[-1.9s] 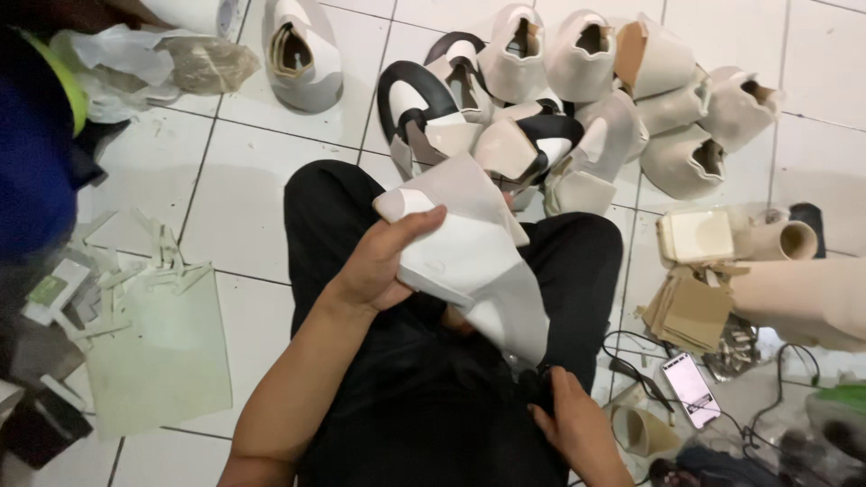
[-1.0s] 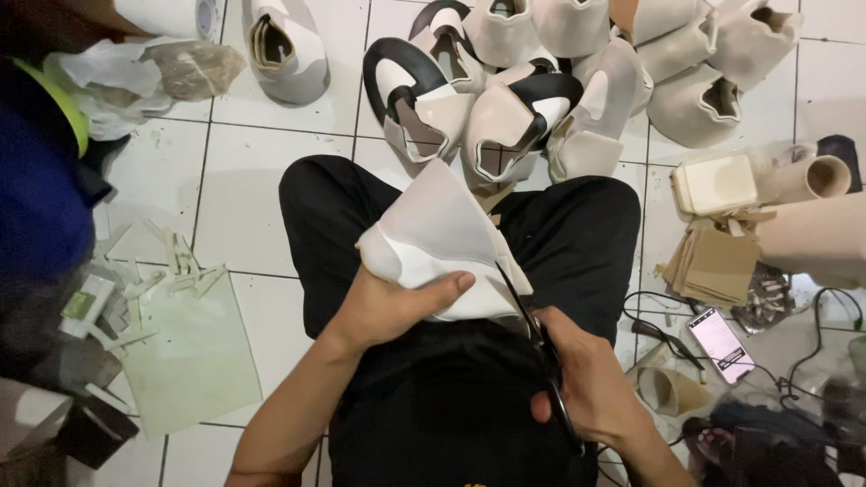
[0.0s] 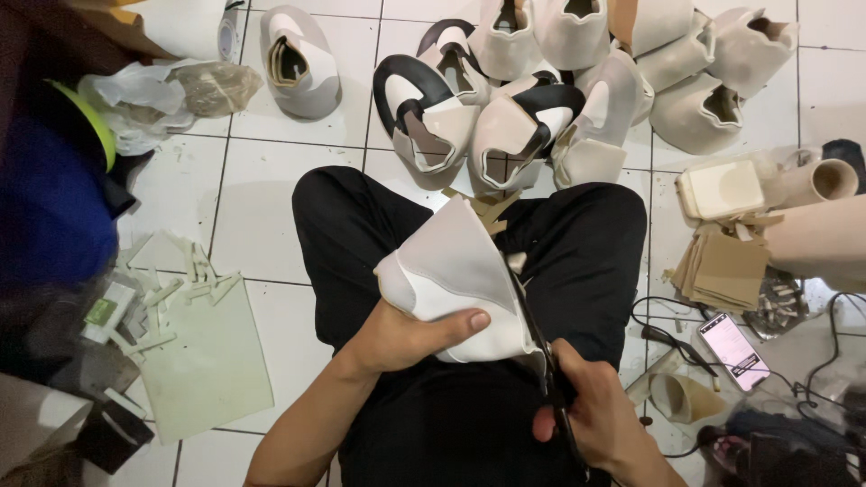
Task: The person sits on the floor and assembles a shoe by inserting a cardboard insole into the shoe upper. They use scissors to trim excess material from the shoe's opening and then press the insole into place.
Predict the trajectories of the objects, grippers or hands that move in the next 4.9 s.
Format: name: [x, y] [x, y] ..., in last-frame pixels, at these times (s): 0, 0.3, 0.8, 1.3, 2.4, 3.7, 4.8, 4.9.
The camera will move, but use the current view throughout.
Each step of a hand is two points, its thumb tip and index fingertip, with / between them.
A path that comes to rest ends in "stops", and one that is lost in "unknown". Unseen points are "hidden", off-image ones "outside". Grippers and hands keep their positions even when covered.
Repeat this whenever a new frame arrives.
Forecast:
grey and white shoe upper: [453, 284] [431, 263] [482, 300] [436, 223] [300, 58] [303, 70] stops
black-handled scissors: [548, 368] [609, 317] [566, 259] [546, 356] [568, 349] stops
grey and white shoe upper with tan lining: [598, 122] [598, 122] [598, 122] [598, 122] [598, 122] [672, 117] [477, 247] [491, 255]
left hand: [482, 323]/[488, 276] [391, 275]/[459, 242] [427, 295]/[483, 283] [450, 283]/[451, 228] [306, 87]/[307, 78] [542, 198]/[585, 165] [525, 283]/[528, 263] [511, 270]/[519, 273]
right hand: [552, 416]/[556, 395] [607, 363]/[575, 355] [501, 318]/[544, 306] [555, 402]/[521, 351] [570, 389]/[587, 371] [657, 195]/[699, 143] [548, 277]/[542, 278] [564, 265]/[556, 267]

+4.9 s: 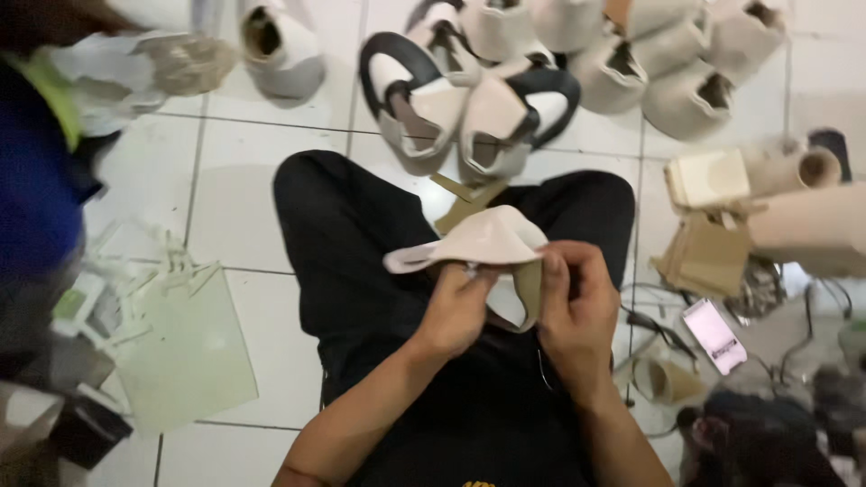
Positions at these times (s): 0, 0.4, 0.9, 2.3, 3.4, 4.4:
grey and white shoe upper with tan lining: [484, 250] [535, 266] [518, 259] [515, 290] [502, 283] [515, 260]
left hand: [503, 263]/[511, 266] [482, 252]/[510, 264] [470, 257]/[483, 243] [459, 264]/[507, 254] [448, 285]/[489, 258] [457, 273]/[483, 240]
right hand: [558, 260]/[550, 261] [648, 221]/[622, 227] [547, 288]/[567, 266] [521, 252]/[520, 269] [523, 245]/[521, 242] [526, 273]/[539, 267]

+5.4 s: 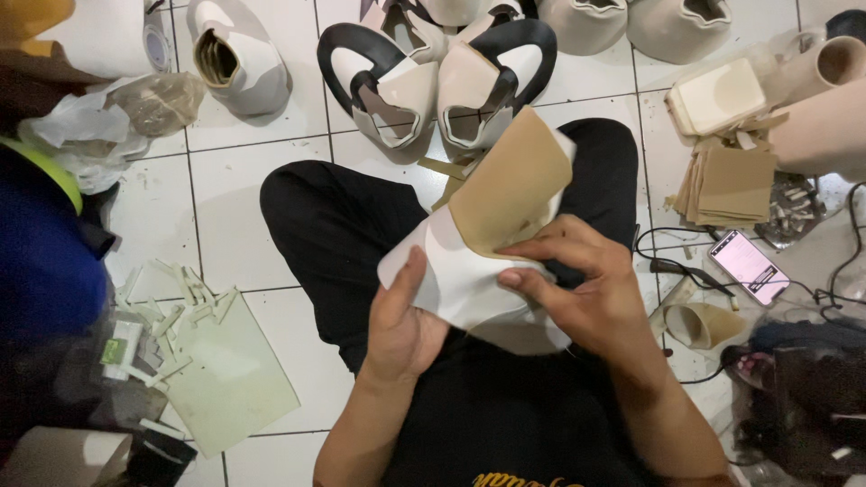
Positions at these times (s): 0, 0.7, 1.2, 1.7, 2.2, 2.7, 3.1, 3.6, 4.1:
grey and white shoe upper with tan lining: [480, 243] [498, 250] [496, 257] [472, 223] [483, 255] [421, 232] [431, 252] [434, 251] [432, 271]
left hand: [421, 253]/[456, 220] [477, 277]/[482, 235] [436, 253]/[472, 234] [467, 266]/[469, 232] [440, 274]/[477, 246] [440, 276]/[450, 234] [426, 271]/[449, 230] [441, 281]/[479, 252] [454, 328]/[480, 280]
right hand: [500, 281]/[505, 257] [511, 293]/[527, 259] [519, 289]/[524, 247] [503, 285]/[524, 233] [520, 280]/[519, 243] [487, 315]/[502, 217] [499, 243]/[518, 239] [494, 240]/[495, 238] [499, 251]/[492, 251]

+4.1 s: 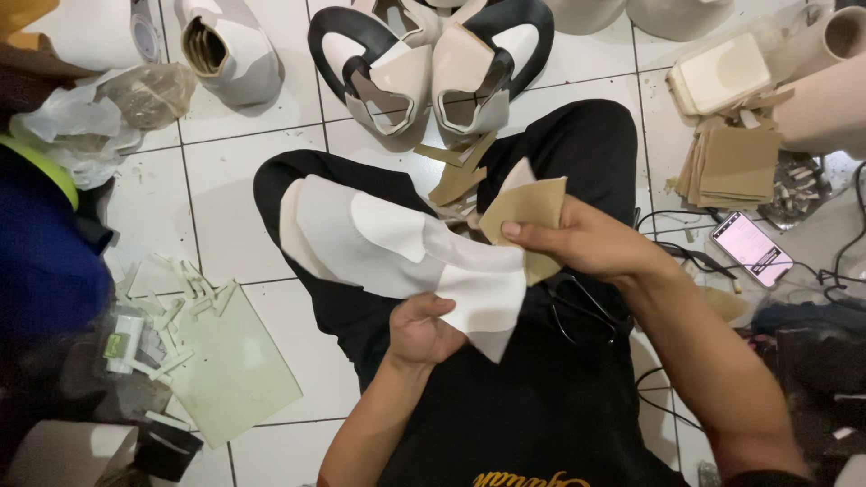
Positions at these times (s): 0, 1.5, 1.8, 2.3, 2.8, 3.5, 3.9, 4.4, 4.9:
grey and white shoe upper with tan lining: [426, 254] [496, 322] [495, 324] [499, 327] [499, 327] [504, 333] [502, 328] [506, 333] [495, 326]
left hand: [450, 312]/[477, 263] [495, 324]/[494, 320] [487, 329]/[481, 319] [498, 327]/[497, 319] [495, 323]/[496, 317] [511, 329]/[503, 321] [500, 326]/[498, 316] [514, 327]/[509, 325] [497, 322]/[496, 321]
right hand: [493, 232]/[486, 233] [491, 304]/[517, 311] [506, 308]/[530, 309] [507, 304]/[526, 305] [512, 303]/[531, 305] [510, 307]/[528, 311] [516, 298]/[531, 305] [513, 306]/[513, 313] [506, 313]/[514, 317]

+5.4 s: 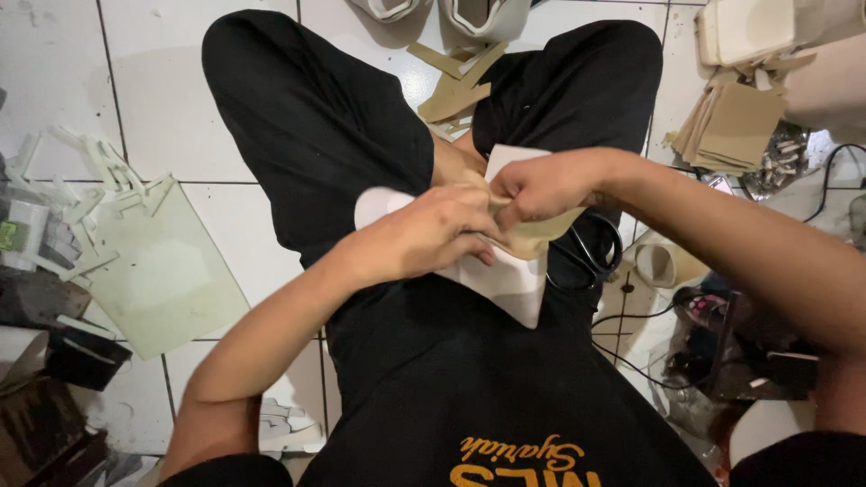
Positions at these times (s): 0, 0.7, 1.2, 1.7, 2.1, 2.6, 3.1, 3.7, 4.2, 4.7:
grey and white shoe upper with tan lining: [495, 254] [482, 246] [481, 224] [475, 224] [479, 222] [480, 222] [489, 226] [447, 225] [482, 260] [476, 270]
left hand: [498, 260]/[499, 253] [475, 243]/[467, 243] [475, 239]/[474, 239] [467, 241]/[470, 242] [482, 243]/[471, 249] [460, 237]/[450, 248] [486, 239]/[478, 215] [441, 256]/[440, 245] [444, 272]/[441, 279] [451, 273]/[460, 261]
right hand: [496, 232]/[517, 238] [479, 234]/[494, 230] [501, 245]/[500, 236] [489, 235]/[504, 232] [479, 228]/[495, 231] [485, 242]/[488, 242] [483, 200]/[507, 207] [463, 245]/[479, 232] [457, 286]/[472, 284] [459, 271]/[495, 277]

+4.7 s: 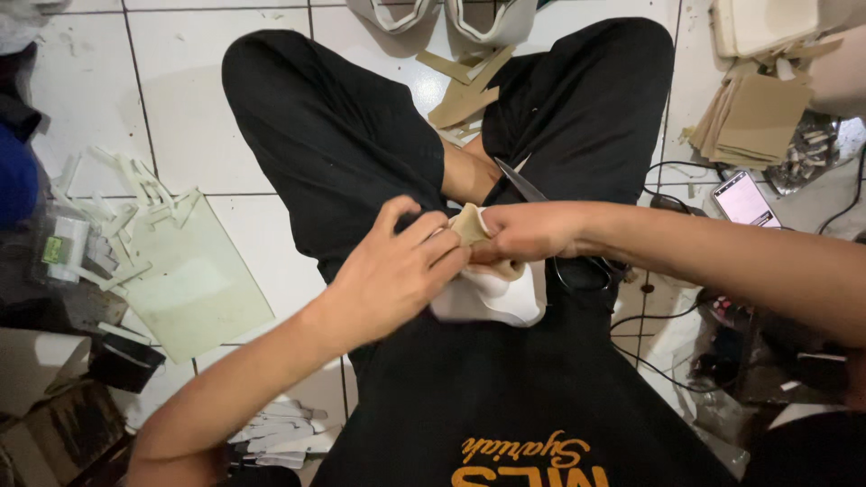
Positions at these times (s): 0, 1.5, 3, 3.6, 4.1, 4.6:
grey and white shoe upper with tan lining: [487, 273] [430, 230] [441, 236] [434, 242] [460, 197] [448, 53]
left hand: [461, 277]/[469, 265] [403, 260]/[389, 256] [444, 278]/[431, 249] [406, 253]/[396, 235] [399, 163]/[410, 170] [353, 74]/[378, 71]
right hand: [471, 274]/[507, 280] [420, 260]/[414, 210] [425, 234]/[443, 229] [420, 205]/[427, 167] [459, 146]/[467, 89] [444, 142]/[460, 131]

